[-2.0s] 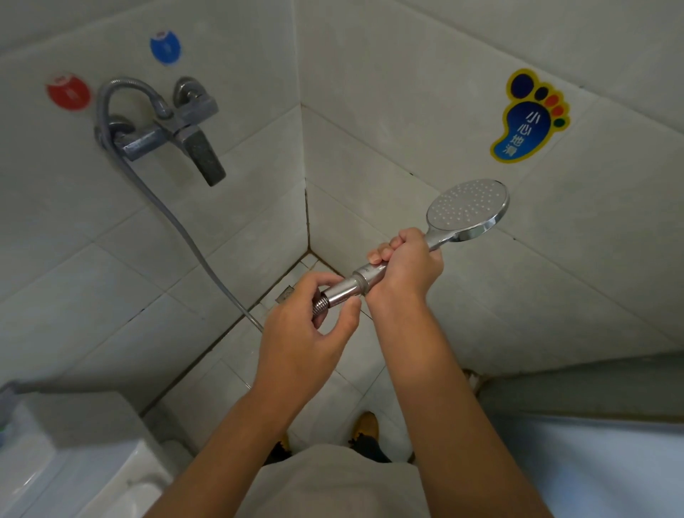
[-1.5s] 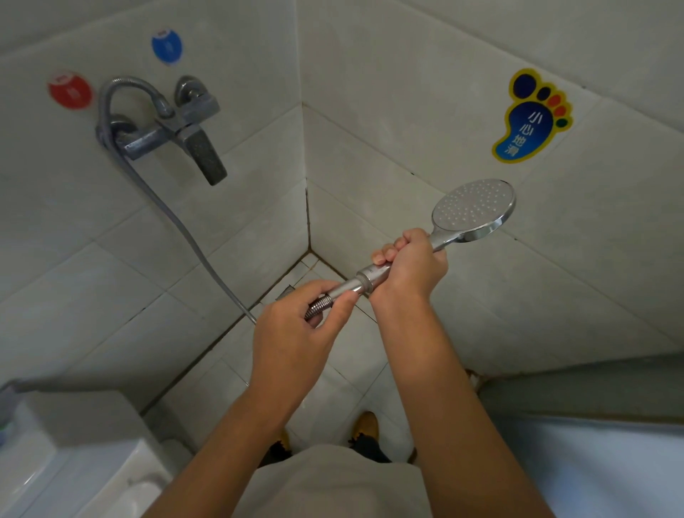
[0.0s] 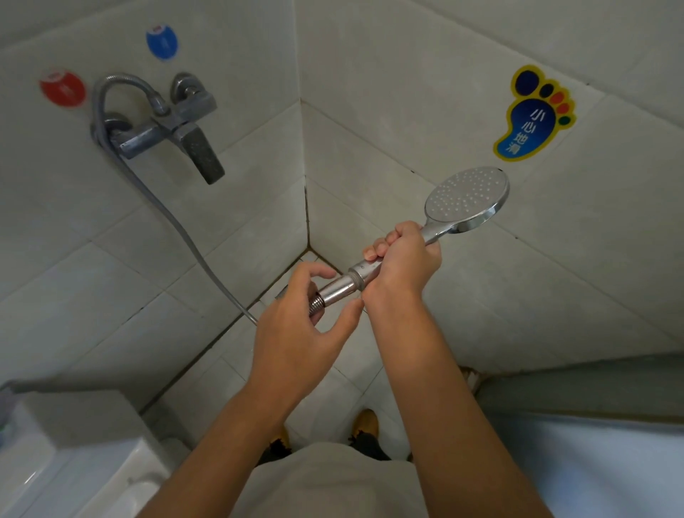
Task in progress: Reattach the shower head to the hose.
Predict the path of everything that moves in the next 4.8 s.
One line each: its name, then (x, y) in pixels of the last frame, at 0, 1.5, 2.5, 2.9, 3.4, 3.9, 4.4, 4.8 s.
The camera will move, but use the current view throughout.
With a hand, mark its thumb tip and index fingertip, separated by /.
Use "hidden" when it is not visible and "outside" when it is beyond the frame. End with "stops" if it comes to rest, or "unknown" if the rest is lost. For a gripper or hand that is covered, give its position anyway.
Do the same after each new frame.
left hand: (362, 299)/(344, 279) (355, 293)/(346, 272) (353, 292)/(343, 265) (350, 294)/(345, 271) (350, 296)/(347, 268) (353, 299)/(345, 275) stops

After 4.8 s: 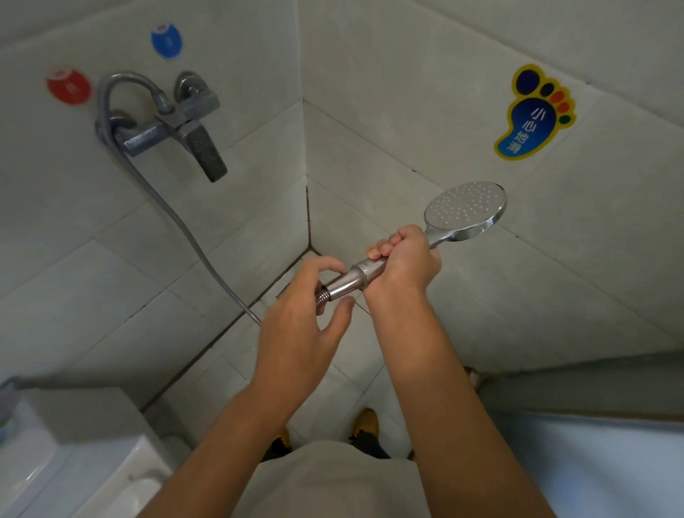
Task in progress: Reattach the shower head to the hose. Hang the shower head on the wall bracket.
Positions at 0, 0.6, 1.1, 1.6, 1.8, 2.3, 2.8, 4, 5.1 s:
chrome handheld shower head: (439, 232) (437, 225) (435, 225) (434, 228) (434, 232) (436, 230) (433, 208) (439, 211) (389, 161)
flexible metal shower hose: (220, 280) (222, 278) (221, 278) (218, 283) (219, 286) (216, 285) (226, 299) (240, 280) (224, 272)
left hand: (355, 299)/(346, 270) (352, 284)/(343, 273) (348, 280)/(345, 284) (347, 283)/(344, 292) (355, 304)/(339, 283) (349, 298)/(341, 284) (355, 293)/(366, 306) (322, 249)/(319, 271) (220, 181)/(230, 194)
right hand: (390, 239)/(404, 233) (389, 234)/(403, 228) (386, 235)/(401, 229) (386, 238)/(399, 230) (388, 239)/(400, 235) (389, 241)/(399, 234) (389, 227)/(400, 217) (421, 224)/(415, 238) (381, 181)/(387, 195)

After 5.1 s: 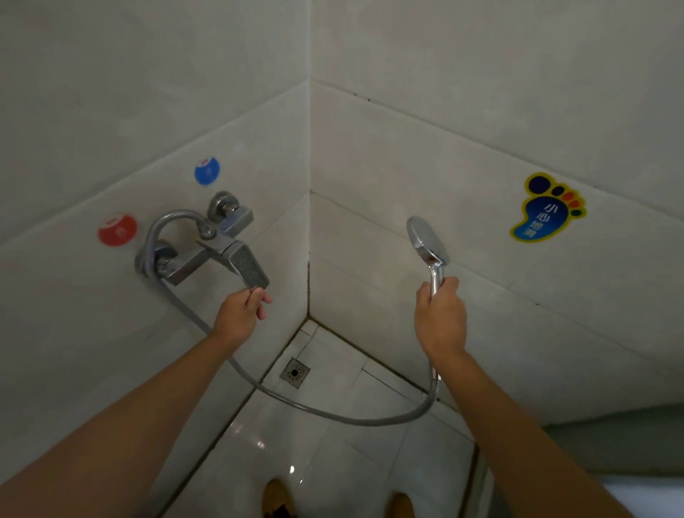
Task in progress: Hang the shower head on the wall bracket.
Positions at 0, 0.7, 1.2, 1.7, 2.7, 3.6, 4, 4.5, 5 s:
chrome handheld shower head: (434, 264) (411, 267) (409, 269) (407, 272) (385, 264) (263, 68) outside hidden hidden
flexible metal shower hose: (280, 397) (286, 393) (280, 398) (275, 398) (285, 397) (320, 323) (272, 127) outside hidden
left hand: (257, 292)/(270, 304) (258, 290)/(270, 302) (258, 290)/(269, 303) (258, 290)/(269, 303) (285, 312)/(299, 322) (304, 189)/(306, 185) outside unknown
right hand: (430, 284)/(436, 294) (405, 279)/(410, 290) (406, 282)/(405, 295) (397, 285)/(401, 294) (377, 290)/(386, 287) (277, 156)/(263, 146) outside unknown

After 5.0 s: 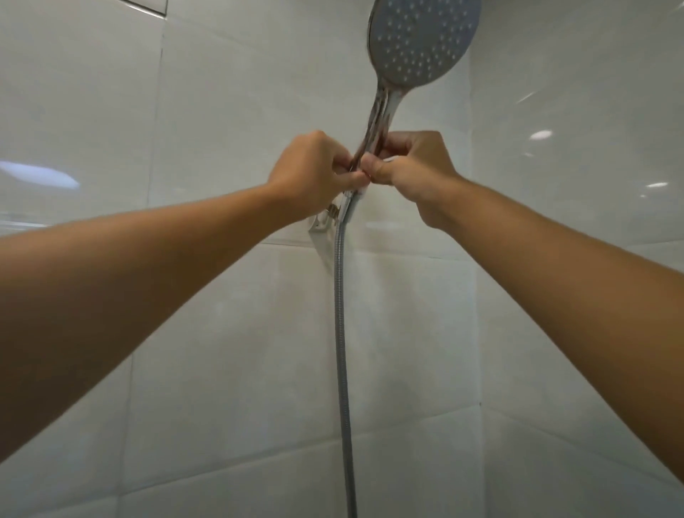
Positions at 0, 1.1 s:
chrome handheld shower head: (393, 88) (373, 119)
flexible metal shower hose: (343, 379) (321, 381)
left hand: (366, 175)/(331, 186) (339, 200)/(330, 197)
right hand: (365, 164)/(359, 155) (342, 191)/(345, 182)

